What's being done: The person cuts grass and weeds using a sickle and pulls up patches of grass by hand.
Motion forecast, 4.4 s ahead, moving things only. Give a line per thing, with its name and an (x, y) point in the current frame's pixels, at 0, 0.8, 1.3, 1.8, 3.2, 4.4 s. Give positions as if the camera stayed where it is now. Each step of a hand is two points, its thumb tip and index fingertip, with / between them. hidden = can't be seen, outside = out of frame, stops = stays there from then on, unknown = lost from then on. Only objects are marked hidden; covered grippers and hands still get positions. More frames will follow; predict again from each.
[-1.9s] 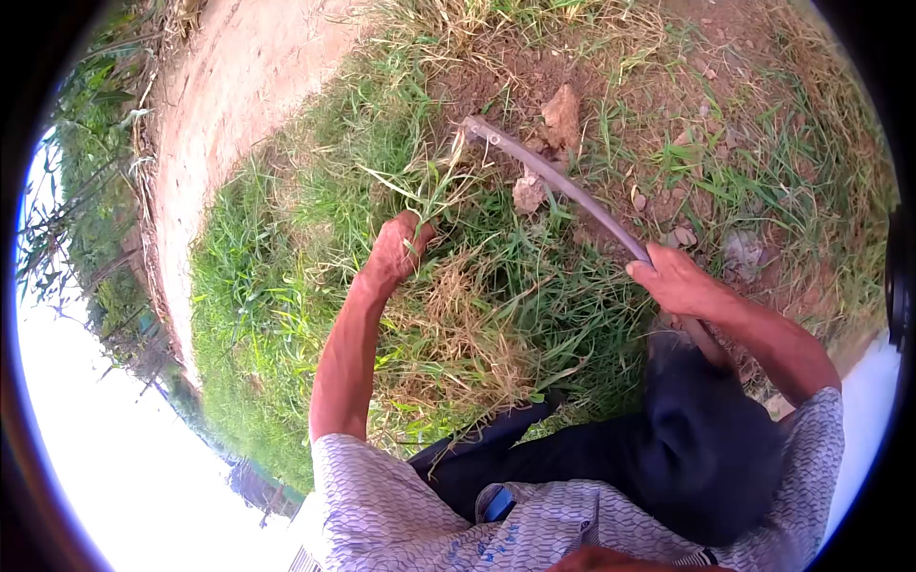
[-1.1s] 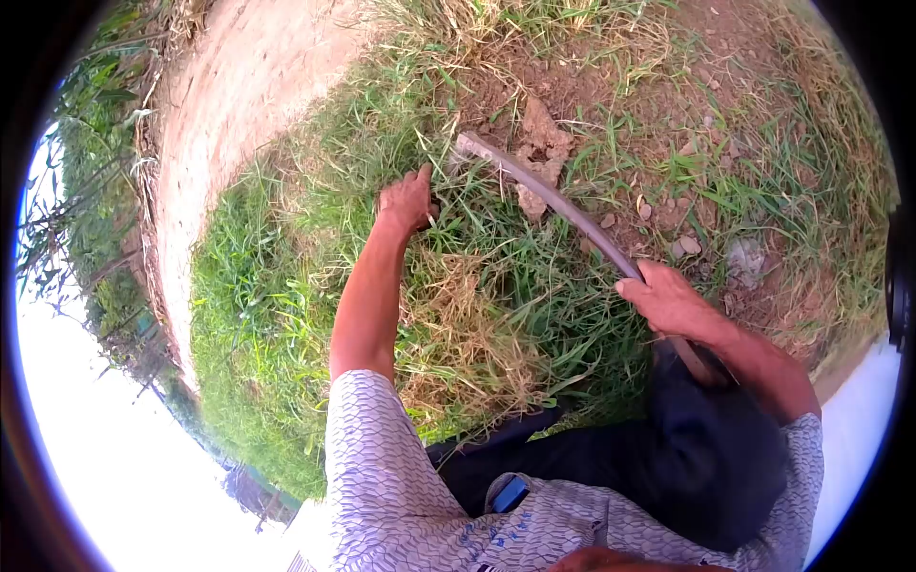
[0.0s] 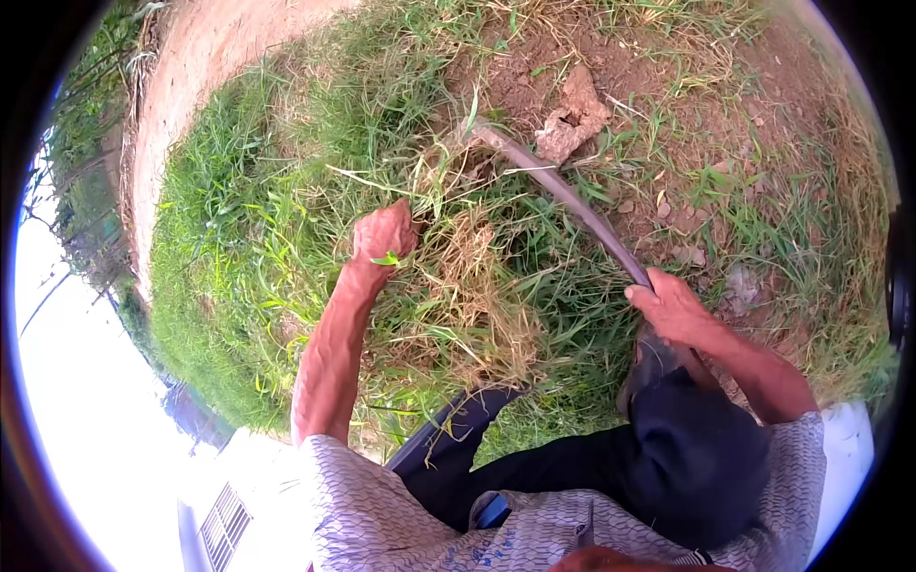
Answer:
long-handled sickle: (580, 209) (624, 148) (660, 239) (646, 192) (598, 196) (703, 276)
large bundle of green and dry grass: (441, 229) (456, 347) (481, 320) (525, 291) (490, 288) (503, 399)
left hand: (409, 221)/(400, 219) (416, 384)/(409, 372) (553, 216)/(485, 169) (506, 243)/(489, 245) (481, 255)/(474, 258) (450, 395)/(439, 380)
right hand: (632, 285)/(648, 288) (682, 248)/(690, 245) (710, 375)/(724, 368) (697, 299)/(704, 293) (662, 301)/(671, 298) (739, 374)/(746, 372)

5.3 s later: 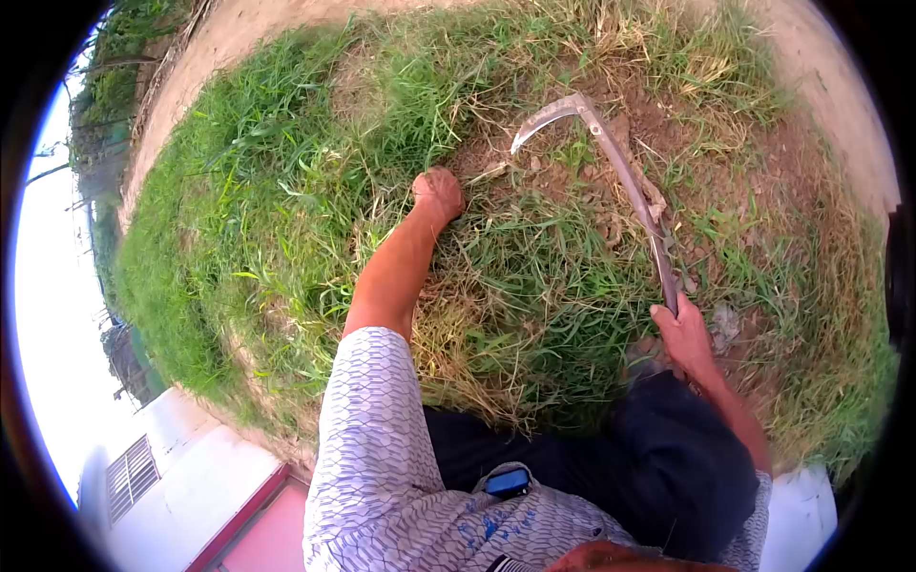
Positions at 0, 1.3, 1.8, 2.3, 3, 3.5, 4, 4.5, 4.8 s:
long-handled sickle: (633, 189) (626, 158) (536, 264) (514, 280) (557, 234) (541, 228) (539, 162) (542, 155) (485, 219)
large bundle of green and dry grass: (479, 272) (454, 312) (447, 309) (428, 308) (427, 317) (422, 315) (429, 305) (437, 301) (436, 301)
left hand: (453, 196)/(444, 176) (409, 292)/(413, 281) (435, 213)/(453, 177) (387, 249)/(390, 242) (386, 282)/(381, 274) (382, 286)/(381, 268) (393, 282)/(386, 265) (401, 271)/(398, 255) (406, 272)/(398, 250)
right hand: (659, 308)/(668, 314) (633, 233)/(642, 244) (552, 345)/(566, 355) (530, 357)/(541, 363) (548, 312)/(557, 323) (537, 299)/(545, 308) (531, 224)/(539, 234) (533, 212)/(542, 222) (492, 272)/(499, 277)

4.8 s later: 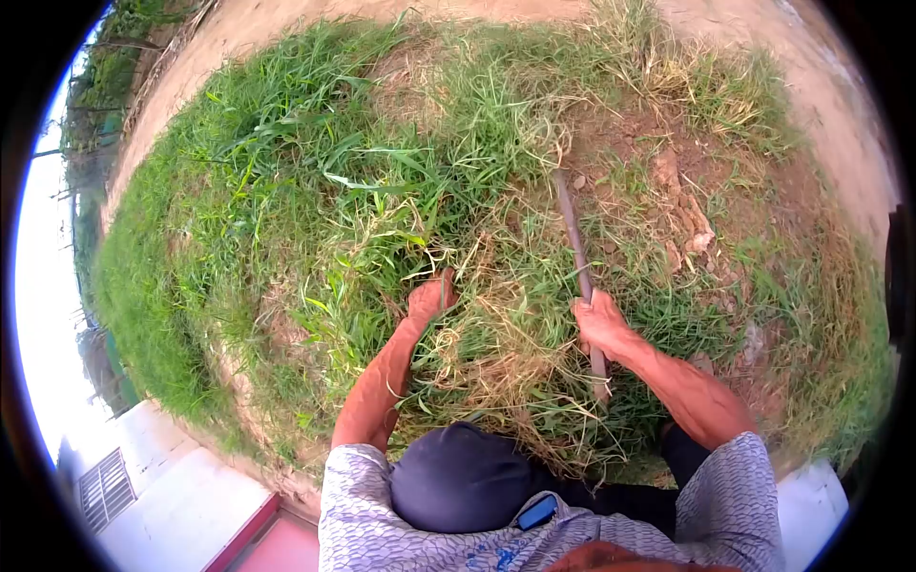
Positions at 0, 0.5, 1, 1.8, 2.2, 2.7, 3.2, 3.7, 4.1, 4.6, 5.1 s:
long-handled sickle: (575, 240) (585, 235) (586, 250) (627, 345) (647, 238) (666, 311) (602, 263) (593, 273) (583, 225) (557, 206) (558, 193)
large bundle of green and dry grass: (498, 326) (501, 329) (501, 324) (513, 344) (528, 280) (488, 351) (508, 327) (484, 307) (489, 319) (478, 304) (474, 309)
left hand: (457, 294)/(449, 270) (456, 294)/(448, 274) (458, 293)/(450, 274) (514, 255)/(550, 226) (476, 228)/(481, 201) (421, 392)/(425, 388) (448, 302)/(446, 254) (417, 267)/(413, 268) (429, 309)/(429, 306) (407, 251)/(402, 244) (408, 267)/(404, 265)
right hand: (581, 295)/(588, 300) (586, 276)/(595, 284) (598, 265)/(599, 276) (634, 390)/(643, 393) (640, 316)/(645, 325) (715, 399)/(725, 387) (638, 333)/(651, 329) (641, 344)/(651, 339) (609, 306)/(616, 307) (578, 294)/(584, 296) (576, 290)/(583, 292)

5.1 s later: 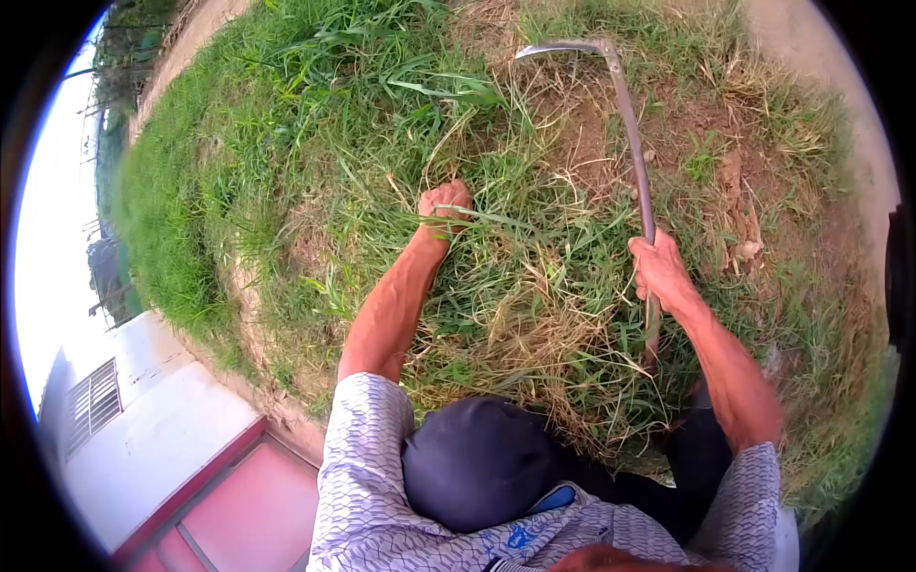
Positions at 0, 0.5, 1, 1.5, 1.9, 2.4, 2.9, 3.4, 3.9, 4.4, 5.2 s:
long-handled sickle: (637, 157) (634, 173) (696, 192) (707, 223) (749, 311) (730, 338) (725, 366) (753, 463) (769, 539) (761, 369) (794, 356)
large bundle of green and dry grass: (518, 257) (515, 272) (527, 296) (552, 288) (506, 313) (537, 309) (551, 329) (741, 414) (764, 427) (713, 352) (729, 353)
left hand: (459, 199)/(456, 196) (452, 227)/(448, 223) (475, 323)/(478, 311) (512, 278)/(525, 246) (429, 343)/(468, 317) (498, 317)/(502, 265) (551, 305)/(557, 243) (721, 447)/(766, 398) (800, 400)/(826, 371) (656, 412)/(652, 371) (555, 336)/(546, 293)
right hand: (635, 259)/(640, 263) (645, 268)/(648, 270) (692, 285)/(695, 286) (711, 323)/(716, 325) (765, 406)/(773, 395) (735, 441)/(744, 438) (715, 446)/(719, 440) (751, 525)/(759, 521) (751, 530)/(749, 528) (771, 451)/(781, 442) (723, 461)/(726, 458)

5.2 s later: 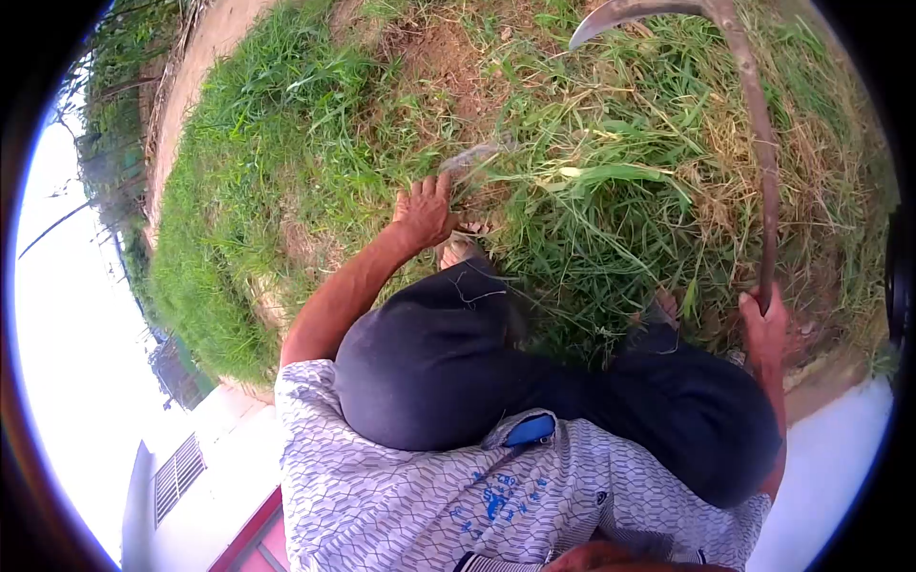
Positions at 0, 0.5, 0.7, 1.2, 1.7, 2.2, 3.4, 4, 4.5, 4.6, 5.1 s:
long-handled sickle: (759, 122) (642, 220) (640, 207) (606, 204) (631, 196) (595, 175) (427, 59) (378, 132) (380, 140) (377, 143) (343, 255)
small handful of green grass: hidden (435, 223) (442, 222) (433, 240) (289, 200) (396, 157) (421, 214) (366, 232) (377, 275) (376, 301) (384, 315)
left hand: (464, 213)/(440, 179) (434, 232)/(425, 240) (436, 232)/(426, 236) (431, 253)/(427, 260) (302, 203)/(307, 210) (401, 157)/(399, 169) (403, 232)/(405, 225) (374, 246)/(377, 251) (384, 290)/(376, 285) (382, 316)/(369, 311) (393, 334)/(398, 336)
right hand: (745, 297)/(752, 296) (697, 305)/(711, 301) (687, 320)/(707, 313) (667, 291)/(682, 291) (679, 315)/(691, 320) (634, 312)/(649, 320) (520, 193)/(539, 189) (461, 153)/(477, 144) (457, 147)/(476, 135) (447, 140)/(471, 127) (377, 242)/(391, 223)

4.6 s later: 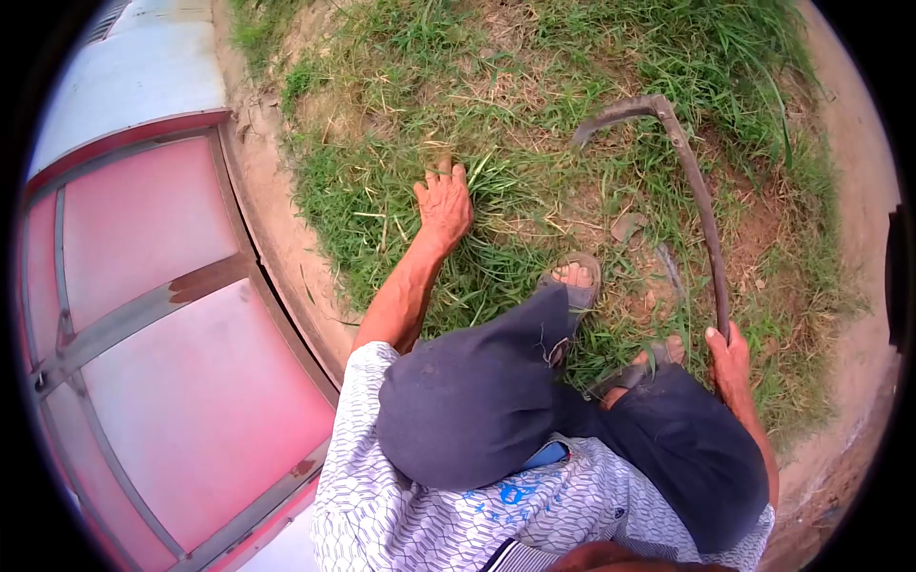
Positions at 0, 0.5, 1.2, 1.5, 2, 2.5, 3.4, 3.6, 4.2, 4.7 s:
long-handled sickle: (701, 197) (548, 140) (548, 184) (550, 193) (578, 154) (621, 201) (582, 136) (491, 88) (418, 86) (436, 100)
small handful of green grass: (479, 179) (457, 185) (456, 188) (454, 188) (502, 248) (463, 216) (404, 170) (404, 168) (390, 171) (383, 171)
left hand: (462, 194)/(459, 170) (439, 208)/(437, 213) (439, 212)/(436, 216) (446, 222)/(443, 227) (491, 274)/(476, 259) (449, 366)/(443, 353) (388, 183)/(372, 155) (384, 183)/(374, 174) (367, 186)/(368, 190) (362, 188)/(363, 191)
right hand: (710, 329)/(714, 339) (602, 231)/(621, 236) (607, 265)/(625, 263) (615, 261)/(634, 261) (641, 247)/(658, 246) (672, 289)/(687, 292) (633, 282)/(659, 289) (591, 201)/(634, 192) (482, 126)/(509, 124) (508, 139)/(529, 131)

